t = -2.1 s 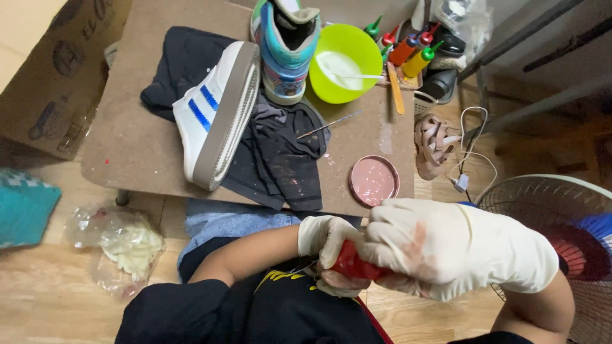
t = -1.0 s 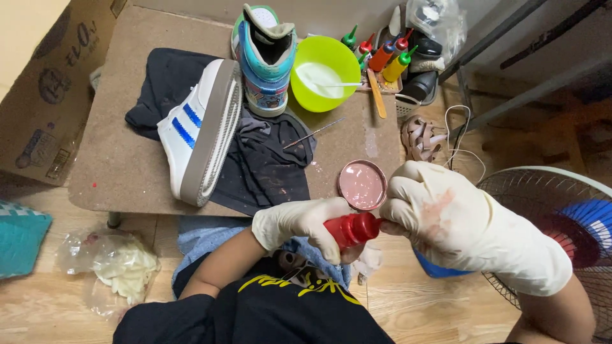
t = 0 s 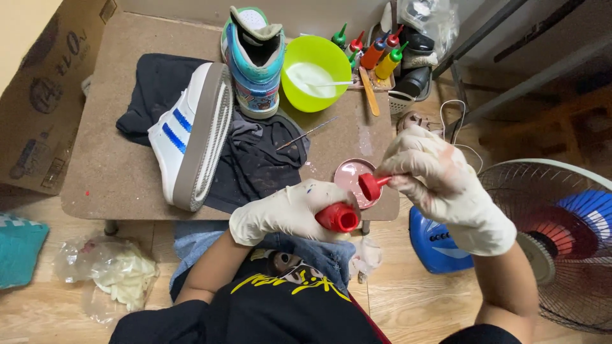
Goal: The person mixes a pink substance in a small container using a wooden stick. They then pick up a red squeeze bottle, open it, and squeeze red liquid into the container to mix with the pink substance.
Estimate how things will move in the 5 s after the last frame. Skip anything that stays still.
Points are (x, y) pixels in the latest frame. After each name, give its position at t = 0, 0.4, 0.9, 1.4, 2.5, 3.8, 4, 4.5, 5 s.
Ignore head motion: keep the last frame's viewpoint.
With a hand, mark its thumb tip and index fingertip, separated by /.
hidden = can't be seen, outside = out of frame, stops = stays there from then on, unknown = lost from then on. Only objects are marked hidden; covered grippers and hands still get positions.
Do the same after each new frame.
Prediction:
red squeeze bottle: (336, 218) (329, 200) (325, 193) (306, 178) (313, 155) (322, 182) (321, 178) stops
red nozzle cap of the red bottle: (372, 185) (370, 166) (385, 159) (504, 117) hidden (381, 75) (381, 75) (381, 75) hidden
left hand: (349, 238)/(353, 214) (340, 225)/(340, 186) (326, 215)/(331, 179) (313, 197)/(318, 164) (319, 174)/(319, 147) (321, 194)/(325, 173) (316, 190)/(322, 169) (316, 185)/(324, 168) (316, 185)/(324, 168)
right hand: (391, 182)/(379, 176) (379, 159)/(369, 165) (387, 159)/(377, 160) (487, 121)/(485, 125) (391, 73)/(395, 73) (402, 175)/(403, 164) (413, 181)/(414, 169) (421, 188)/(424, 175) (422, 189)/(426, 176)

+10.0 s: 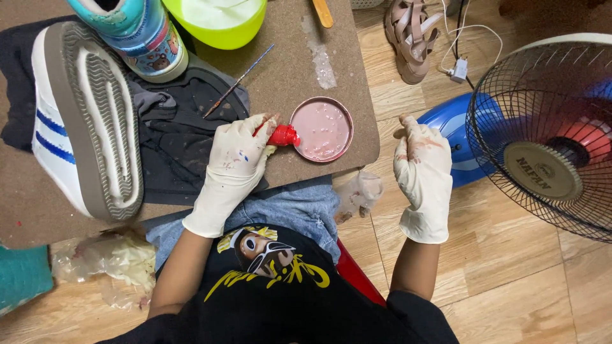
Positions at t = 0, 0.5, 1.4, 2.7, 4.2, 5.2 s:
red squeeze bottle: (278, 135) (278, 135) (278, 136) (262, 132) (277, 129) (272, 137)
red nozzle cap of the red bottle: hidden hidden hidden outside outside (293, 122)
left hand: (276, 147)/(276, 121) (277, 148)/(275, 121) (279, 150)/(277, 123) (268, 146)/(266, 113) (283, 140)/(278, 116) (289, 153)/(269, 120)
right hand: (405, 139)/(398, 117) (406, 146)/(398, 119) (402, 144)/(392, 116) outside outside (319, 105)/(307, 106)

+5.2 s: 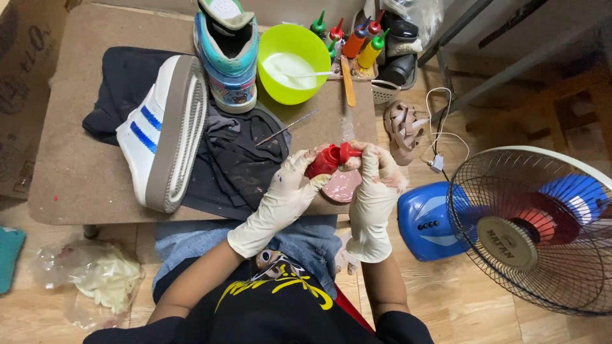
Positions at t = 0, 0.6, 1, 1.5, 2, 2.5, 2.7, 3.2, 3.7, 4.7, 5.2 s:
red squeeze bottle: (322, 162) (329, 170) (333, 175) (333, 178) (326, 184) (328, 179) (327, 179) (325, 188) (341, 181) (348, 187) (324, 200)
red nozzle cap of the red bottle: (348, 152) (373, 150) (353, 166) (350, 170) (343, 178) (349, 171) (350, 170) (353, 178) (362, 174) (369, 180) (358, 193)
left hand: (333, 177)/(323, 150) (338, 184)/(327, 158) (341, 190)/(335, 162) (339, 194)/(336, 164) (330, 183)/(337, 169) (323, 169)/(327, 159) (316, 157)/(328, 176) (340, 204)/(339, 181) (334, 175)/(326, 177) (335, 181)/(331, 174) (337, 175)/(356, 188)
right hand: (370, 143)/(359, 144) (393, 133)/(383, 142) (363, 149)/(356, 159) (359, 155)/(352, 159) (346, 179)/(343, 158) (345, 182)/(341, 155) (357, 182)/(343, 156) (359, 180)/(344, 159) (358, 175)/(361, 177) (363, 188)/(353, 166) (361, 215)/(342, 172)

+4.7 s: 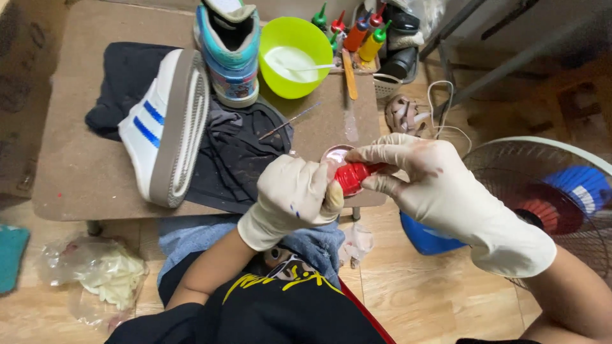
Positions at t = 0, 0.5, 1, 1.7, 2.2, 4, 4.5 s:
red squeeze bottle: (346, 180) (322, 193) (341, 186) (356, 180) (362, 148) (362, 55) (362, 55)
red nozzle cap of the red bottle: (367, 172) (356, 185) (372, 172) (381, 175) (392, 137) (370, 44) (370, 44)
white squeeze bottle: (334, 33) (334, 33) (334, 33) (334, 33) (334, 33) (362, 11) (323, 148)
red nozzle cap of the white bottle: (338, 25) (338, 25) (338, 25) (338, 25) (338, 25) (384, 2) (340, 137)
left hand: (333, 173)/(328, 167) (335, 168)/(354, 180) (334, 152)/(327, 190) (345, 154)/(336, 176) (328, 138)/(346, 137) (320, 112)/(309, 92) (347, 148)/(334, 114)
right hand: (361, 181)/(351, 158) (358, 207)/(339, 164) (374, 187)/(360, 160) (388, 174)/(376, 179) (408, 128)/(407, 142) outside (357, 118)/(370, 118)

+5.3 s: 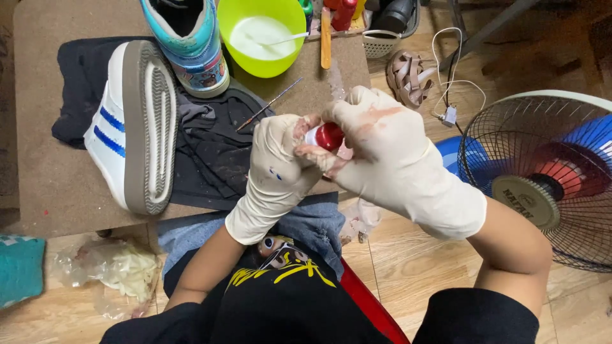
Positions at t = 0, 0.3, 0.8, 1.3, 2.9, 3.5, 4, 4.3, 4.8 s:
white squeeze bottle: (315, 140) (306, 153) (316, 211) hidden hidden (331, 239) (331, 211) (319, 175) (296, 150)
red nozzle cap of the white bottle: (330, 136) (329, 143) (345, 206) (358, 160) (358, 295) (345, 256) (356, 216) (387, 158) (394, 138)
left hand: (326, 152)/(310, 120) (335, 162)/(310, 131) (340, 241)/(349, 236) (340, 156)/(333, 153) (394, 246)/(377, 255) (345, 263)/(340, 243) (360, 225)/(337, 213) (341, 204)/(324, 148) (289, 160)/(295, 139)
right hand: (305, 154)/(326, 125) (322, 161)/(319, 128) (346, 216)/(336, 182) (337, 139)/(378, 163) (321, 279)/(361, 264) (364, 267)/(341, 206) (386, 209)/(380, 190) (420, 153)/(405, 146) (408, 134)/(403, 142)

